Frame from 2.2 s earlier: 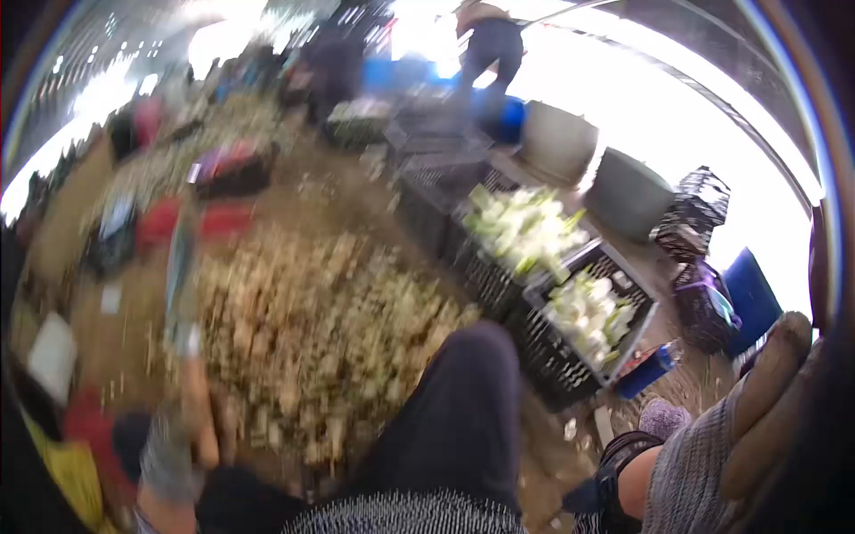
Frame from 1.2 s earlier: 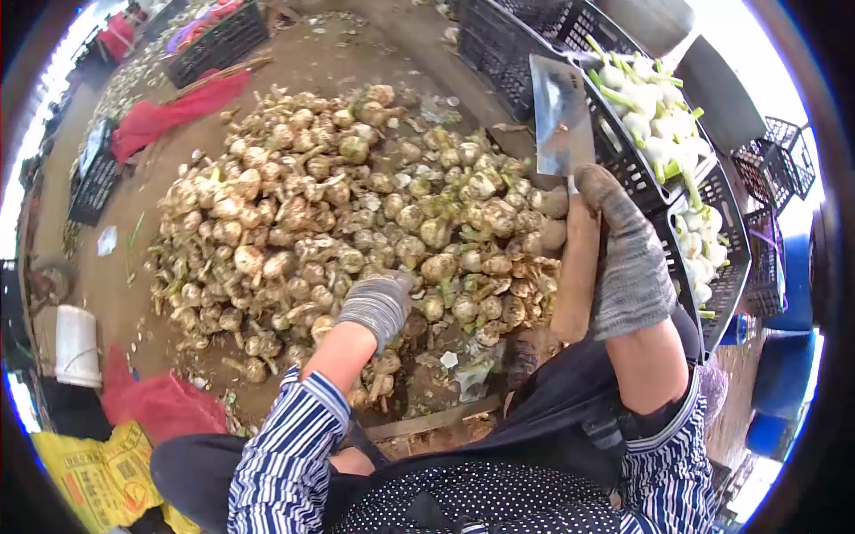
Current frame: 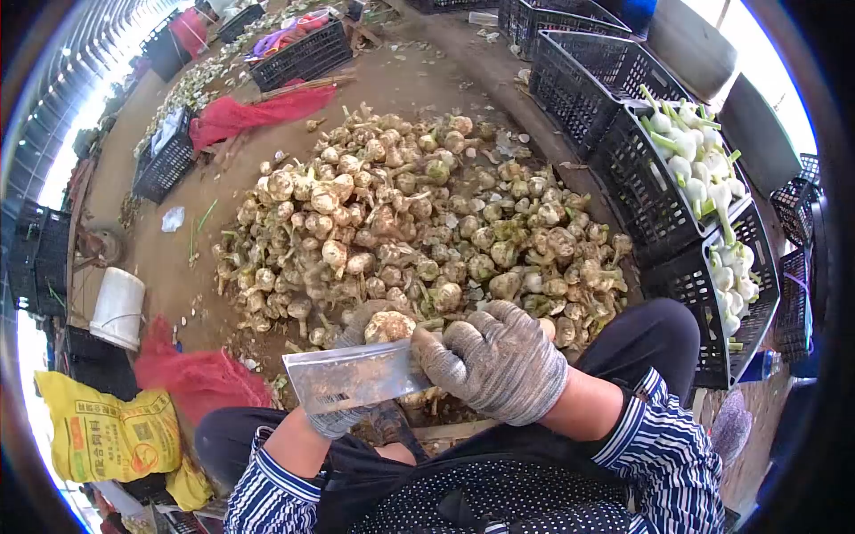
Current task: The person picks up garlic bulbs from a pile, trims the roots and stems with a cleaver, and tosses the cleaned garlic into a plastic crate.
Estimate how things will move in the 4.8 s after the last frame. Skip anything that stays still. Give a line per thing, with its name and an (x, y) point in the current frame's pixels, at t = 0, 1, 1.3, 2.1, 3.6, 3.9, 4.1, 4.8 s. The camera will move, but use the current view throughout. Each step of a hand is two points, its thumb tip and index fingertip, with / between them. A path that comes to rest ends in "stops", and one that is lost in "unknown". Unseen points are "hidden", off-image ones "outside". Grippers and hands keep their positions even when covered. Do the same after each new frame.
cleaver with wooden handle: (394, 368) (427, 259) (459, 267) (526, 250) (425, 294) (407, 346) (407, 364) (670, 196)
garlic bulb with green stem: (389, 330) (339, 308) (325, 277) hidden hidden hidden hidden (398, 339)
large white garlic bulb: hidden hidden hidden hidden (385, 289) (393, 290) (395, 313) (442, 293)
left hand: (375, 341)/(392, 313) (368, 318)/(341, 287) (342, 287)/(329, 261) (404, 356)/(393, 313) (400, 351)/(383, 277) (372, 301)/(402, 282) (391, 329)/(392, 295) (403, 282)/(419, 289)
right hand: (448, 365)/(422, 334) (436, 291)/(439, 275) (470, 302)/(469, 295) (529, 279)/(529, 263) (446, 318)/(452, 313) (456, 337)/(442, 306) (452, 350)/(440, 320) (653, 193)/(647, 191)

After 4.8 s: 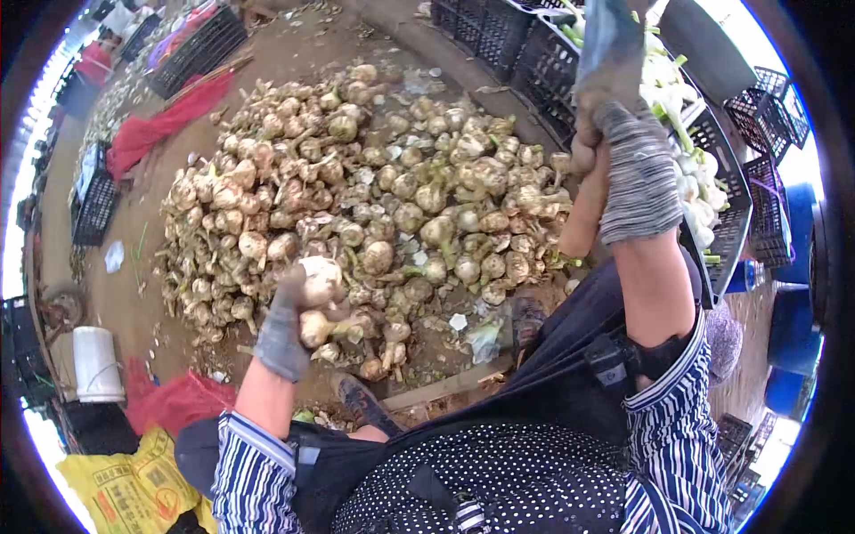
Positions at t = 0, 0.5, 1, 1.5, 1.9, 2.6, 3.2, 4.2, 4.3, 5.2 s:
cleaver with wooden handle: (604, 100) (625, 128) (569, 119) (340, 251) (310, 364) (303, 263) (318, 303) (611, 139) (604, 136) (345, 370)
large white garlic bulb: (319, 280) (527, 192) hidden hidden hidden hidden hidden hidden hidden hidden
garlic bulb with thick stem: hidden hidden (369, 251) (293, 276) (295, 315) (239, 349) (153, 344) hidden hidden hidden
garlic bulb with pale green stem: hidden hidden hidden hidden hidden hidden hidden hidden (435, 257) (283, 356)
left hand: (300, 268)/(328, 267) (438, 244)/(409, 219) (380, 258)/(359, 239) (264, 278)/(320, 247) (260, 317)/(289, 286) (241, 357)/(234, 310) (162, 351)/(143, 317) (445, 278)/(424, 248) (435, 274)/(420, 250) (291, 343)/(324, 310)
right hand: (580, 98)/(572, 98) (626, 131)/(618, 130) (548, 130)/(542, 126) (393, 256)/(397, 245) (366, 367)/(344, 324) (331, 267)/(326, 241) (343, 318)/(339, 302) (614, 144)/(590, 133) (602, 156)/(577, 137) (386, 322)/(360, 300)

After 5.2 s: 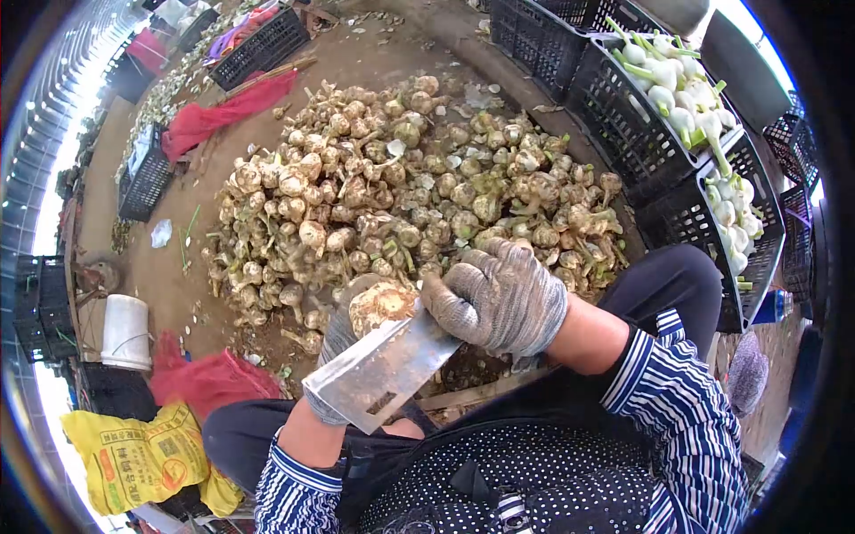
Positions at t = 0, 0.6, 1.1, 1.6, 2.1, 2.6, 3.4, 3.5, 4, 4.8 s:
cleaver with wooden handle: (412, 347) (378, 232) (532, 152) (653, 165) (613, 158) (410, 320) (423, 233) (416, 235) (370, 252) (635, 162)
garlic bulb with pale green stem: (382, 308) (279, 289) (373, 271) (575, 196) hidden hidden hidden hidden hidden hidden
muddy garlic bulb: hidden hidden hidden hidden (453, 230) (377, 285) (354, 354) (327, 343) (312, 303) hidden
left hand: (365, 316)/(397, 292) (322, 307)/(296, 264) (378, 274)/(378, 257) (478, 314)/(473, 278) (457, 239)/(461, 229) (358, 259)/(392, 249) (383, 360)/(369, 312) (352, 360)/(339, 301) (293, 294)/(302, 264) (446, 283)/(437, 260)
right hand: (453, 307)/(436, 283) (390, 262)/(396, 252) (509, 191)/(520, 149) (639, 142)/(632, 133) (597, 172)/(589, 158) (468, 313)/(452, 281) (451, 249)/(444, 232) (448, 238)/(447, 223) (402, 280)/(407, 270) (624, 157)/(614, 150)

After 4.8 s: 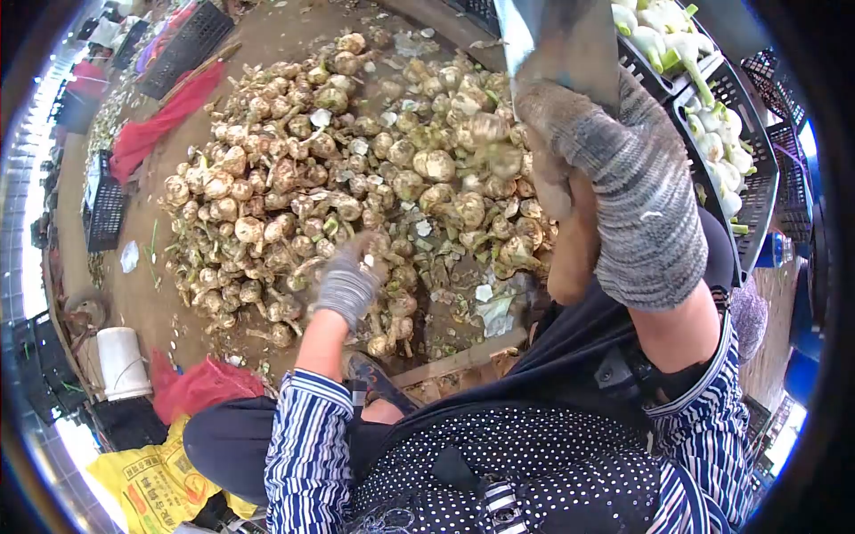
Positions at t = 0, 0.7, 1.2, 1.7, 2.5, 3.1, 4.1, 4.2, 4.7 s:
cleaver with wooden handle: (568, 87) (394, 200) (358, 243) (315, 293) (337, 302) (494, 98) (340, 231) (289, 302) (328, 240)
garlic bulb with short stem: hidden (340, 267) (222, 291) (312, 299) (293, 322) hidden hidden hidden (265, 371)
small garlic bulb: hidden hidden hidden hidden hidden hidden (305, 332) (293, 327) (239, 306)
left hand: (385, 260)/(374, 235) (330, 218)/(340, 213) (220, 301)/(205, 287) (337, 326)/(330, 277) (327, 355)/(313, 285) (337, 283)/(336, 271) (328, 351)/(311, 297) (317, 376)/(311, 338) (245, 341)/(257, 290)
right hand: (541, 82)/(534, 74) (403, 215)/(411, 206) (383, 276)/(385, 255) (364, 299)/(364, 282) (382, 262)/(368, 242) (439, 98)/(435, 62) (355, 254)/(360, 236) (355, 286)/(356, 268) (361, 269)/(377, 260)

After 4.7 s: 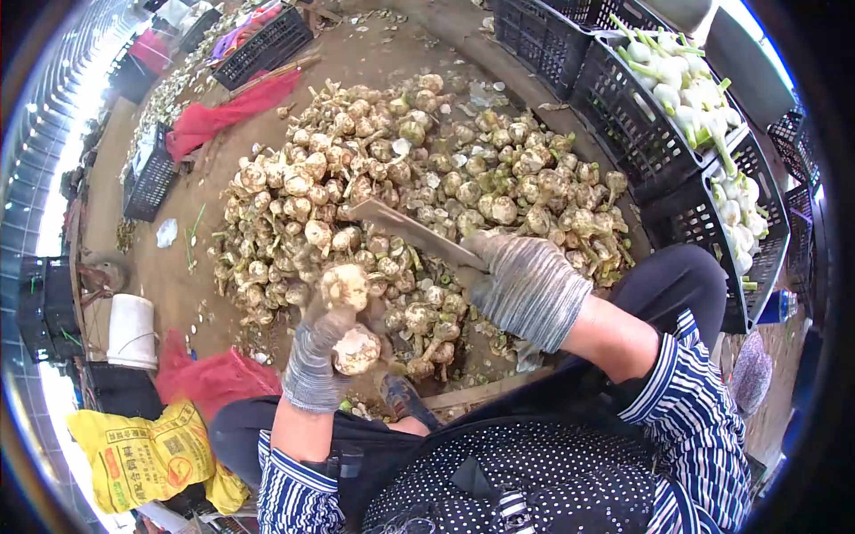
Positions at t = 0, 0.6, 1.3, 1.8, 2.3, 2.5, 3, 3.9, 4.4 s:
cleaver with wooden handle: (441, 247) (407, 318) (404, 362) (591, 129) (764, 163) (760, 164) (699, 138) (437, 260) (448, 255)
garlic bulb with short stem: (355, 351) (398, 377) (378, 362) (363, 350) (510, 268) hidden hidden hidden hidden
small garlic bulb: (345, 288) (395, 303) (387, 326) (355, 306) (508, 239) hidden hidden hidden hidden
garlic bulb with dry stem: hidden hidden hidden hidden hidden hidden hidden (378, 283) (310, 292)
left hand: (352, 318)/(357, 279) (422, 343)/(414, 297) (370, 327)/(404, 305) (346, 296)/(374, 290) (502, 225)/(508, 234) (560, 186)/(543, 182) (471, 296)/(457, 267) (396, 273)/(401, 238) (332, 281)/(321, 263)
right hand: (467, 274)/(477, 270) (455, 324)/(443, 297) (445, 346)/(433, 316) (571, 175)/(572, 153) (758, 155)/(743, 150) (755, 161)/(736, 148) (700, 160)/(680, 152) (488, 290)/(493, 266) (476, 280)/(482, 270)

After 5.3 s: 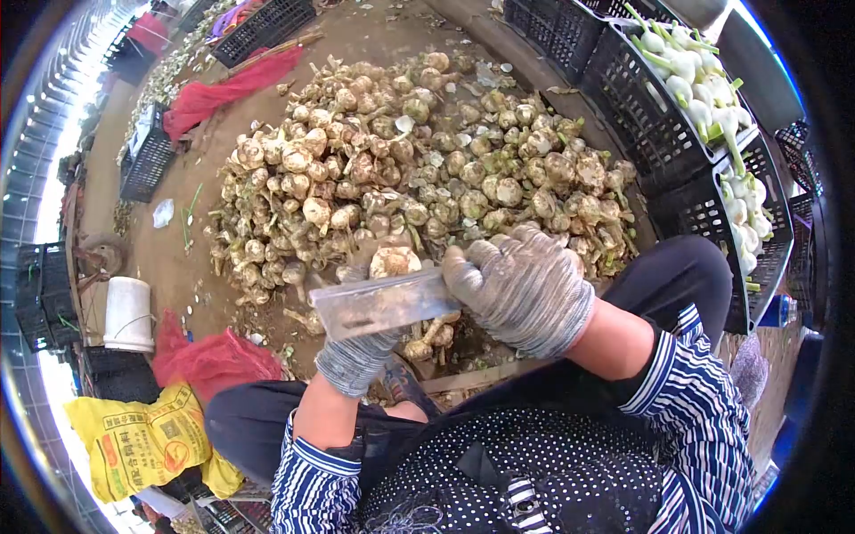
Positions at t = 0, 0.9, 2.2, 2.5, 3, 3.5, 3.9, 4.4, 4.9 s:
cleaver with wooden handle: (417, 295) (518, 130) (554, 154) (546, 142) (422, 255) (424, 247) (428, 245) (427, 243) (411, 293)
garlic bulb with dry stem: (394, 266) (318, 256) hidden hidden hidden hidden hidden hidden hidden
large muddy garlic bulb: hidden hidden (423, 311) (420, 307) (406, 306) (375, 292) (401, 279) (403, 287) (377, 276)
left hand: (408, 291)/(389, 241) (334, 256)/(341, 234) (428, 332)/(412, 286) (427, 322)/(405, 284) (431, 331)/(406, 260) (367, 298)/(372, 265) (418, 312)/(404, 255) (433, 328)/(404, 270) (411, 315)/(419, 286)
right hand: (474, 293)/(465, 269) (531, 178)/(537, 163) (520, 139)/(519, 112) (551, 185)/(549, 163) (482, 261)/(480, 241) (469, 269)/(468, 245) (445, 277)/(454, 258) (450, 273)/(459, 266) (463, 301)/(459, 272)

